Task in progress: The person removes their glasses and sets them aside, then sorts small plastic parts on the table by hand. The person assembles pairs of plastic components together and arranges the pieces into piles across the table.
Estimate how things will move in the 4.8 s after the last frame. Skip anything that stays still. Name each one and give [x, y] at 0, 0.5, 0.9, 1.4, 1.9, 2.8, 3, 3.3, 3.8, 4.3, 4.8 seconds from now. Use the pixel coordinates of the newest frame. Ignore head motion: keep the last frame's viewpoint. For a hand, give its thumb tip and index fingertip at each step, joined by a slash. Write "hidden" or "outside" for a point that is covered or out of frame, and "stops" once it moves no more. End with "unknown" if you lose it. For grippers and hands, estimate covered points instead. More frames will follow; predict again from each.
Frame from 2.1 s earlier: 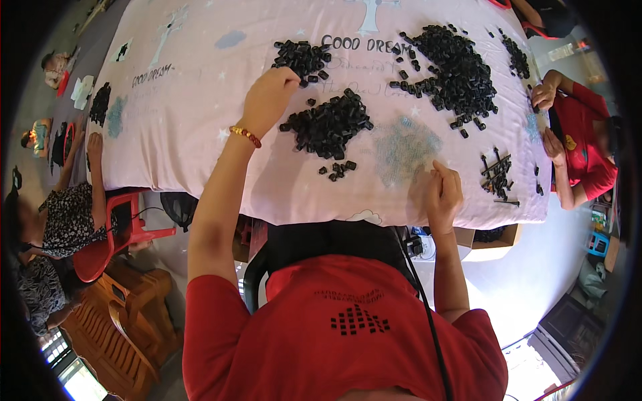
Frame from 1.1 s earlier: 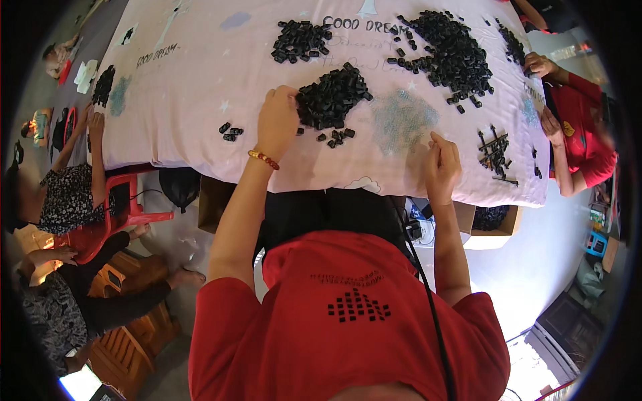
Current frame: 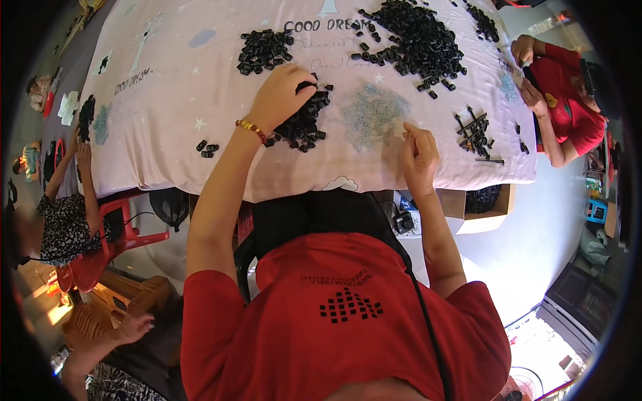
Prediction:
left hand: [312, 89]/[311, 83] [297, 95]/[300, 84] [321, 95]/[325, 89] [294, 110]/[304, 95] [316, 125]/[318, 118] [339, 153]/[336, 147] [341, 157]/[338, 150] stops
right hand: [412, 136]/[407, 125] [409, 137]/[406, 126] [409, 136]/[407, 126] [411, 136]/[407, 125] [413, 133]/[406, 122] [412, 132]/[408, 122] [394, 149]/[385, 136] [367, 167]/[359, 155] [358, 153]/[365, 149] stops

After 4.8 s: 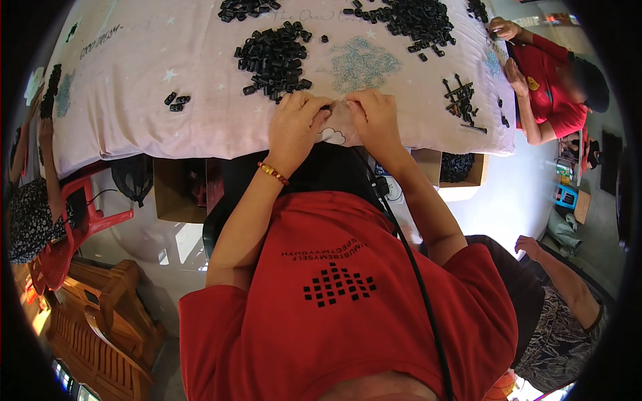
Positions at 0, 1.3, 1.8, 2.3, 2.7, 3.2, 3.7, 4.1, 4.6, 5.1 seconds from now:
right hand: [349, 107]/[349, 101] [341, 103]/[338, 101] [335, 109]/[334, 106] [332, 111]/[331, 107] [334, 116]/[327, 106] [336, 111]/[331, 107] [339, 100]/[331, 91] [324, 40]/[326, 38] [331, 43]/[326, 42] [332, 45]/[334, 47]

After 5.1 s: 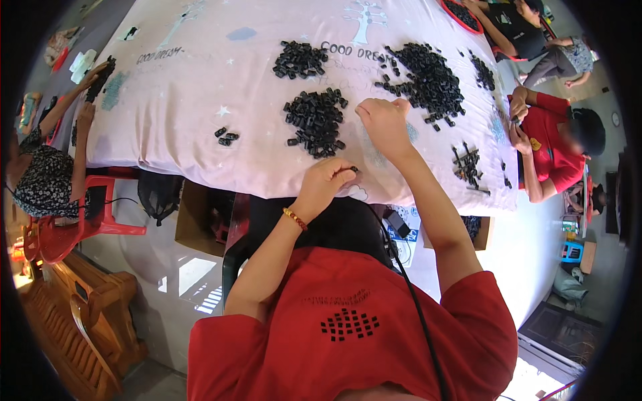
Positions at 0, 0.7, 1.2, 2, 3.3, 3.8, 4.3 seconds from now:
small black plastic shell: [353, 169] [341, 201] [335, 229] [336, 239] [340, 241] [346, 245] [347, 248]
small black plastic cap: hidden hidden [344, 238] [338, 253] [341, 253] [346, 256] [347, 259]
left hand: [351, 175]/[349, 173] [338, 206]/[340, 196] [333, 235]/[335, 224] [335, 243]/[335, 235] [335, 243]/[336, 236] [338, 244]/[341, 239] [342, 248]/[334, 233]
right hand: [363, 113]/[365, 115] [366, 198]/[364, 193] [349, 224]/[347, 218] [340, 237]/[345, 237] [338, 254]/[342, 239] [346, 253]/[350, 241] [347, 257]/[348, 244]

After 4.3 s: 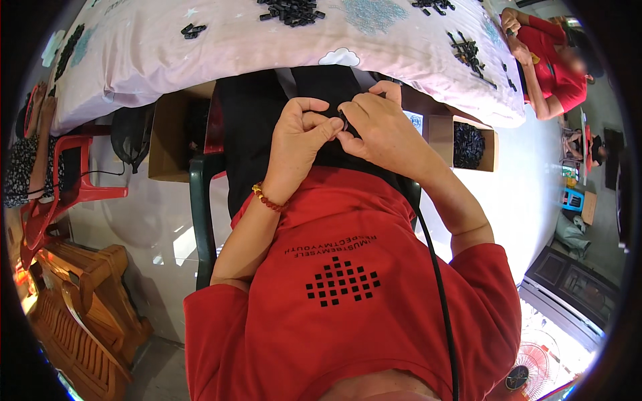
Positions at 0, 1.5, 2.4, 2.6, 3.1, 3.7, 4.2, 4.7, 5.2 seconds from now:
small black plastic shell: [343, 121] [341, 107] hidden hidden hidden hidden hidden hidden hidden
small black plastic cap: [345, 121] [343, 108] hidden hidden hidden hidden hidden hidden hidden
small black plastic shell: hidden hidden hidden hidden hidden hidden hidden [309, 42] [323, 40]
left hand: [337, 120]/[324, 106] [334, 97]/[330, 88] [331, 16]/[329, 11] [332, 17]/[329, 15] [334, 29]/[329, 24] [318, 25]/[316, 22] [326, 39]/[328, 48] [329, 38]/[333, 39] [328, 36]/[332, 35]
right hand: [345, 135]/[344, 112] [337, 115]/[351, 106] [369, 60]/[365, 51] [369, 63]/[366, 51] [369, 62]/[364, 51] [367, 60]/[362, 51] [343, 42]/[339, 32] [346, 30]/[347, 25] [342, 26]/[345, 27]

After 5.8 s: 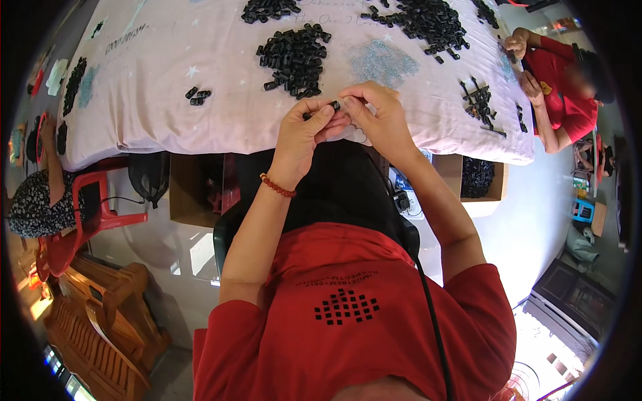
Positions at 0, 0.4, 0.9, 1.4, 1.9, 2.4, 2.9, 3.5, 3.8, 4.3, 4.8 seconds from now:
small black plastic shell: [334, 105] [336, 110] [332, 109] [331, 112] [340, 124] [339, 122] [340, 108] [344, 110] stops
small black plastic cap: hidden hidden hidden hidden hidden hidden [345, 93] [349, 106] stops
left hand: [329, 106]/[333, 104] [331, 110]/[334, 106] [327, 111]/[332, 111] [327, 112]/[331, 111] [334, 125]/[337, 122] [334, 121]/[339, 119] [335, 108]/[342, 108] stops
right hand: [346, 102]/[344, 96] [346, 106]/[343, 100] [341, 112]/[335, 106] [343, 112]/[339, 105] [325, 99]/[322, 93] [330, 106]/[329, 100] [350, 95]/[349, 88] [350, 106]/[354, 103] [349, 106]/[352, 106] [348, 113]/[350, 106] [347, 121]/[349, 105]

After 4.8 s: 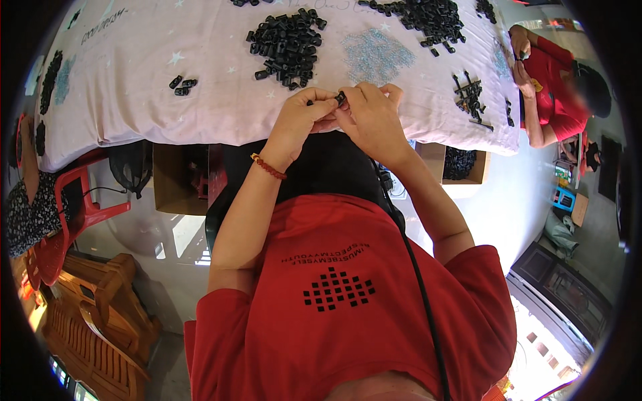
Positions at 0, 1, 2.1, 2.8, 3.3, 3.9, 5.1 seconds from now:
small black plastic shell: [340, 98] [341, 101] [301, 80] hidden hidden hidden hidden
small black plastic cap: [342, 97] [343, 101] [303, 77] hidden hidden hidden hidden
left hand: [331, 99]/[335, 101] [335, 102]/[334, 94] [282, 78]/[304, 74] [190, 72]/[178, 61] [243, 37]/[231, 22] [292, 43]/[293, 35] [309, 49]/[312, 42]
right hand: [339, 111]/[342, 94] [341, 116]/[344, 100] [416, 81]/[413, 74] [415, 80]/[411, 73] [413, 82]/[409, 74] stops

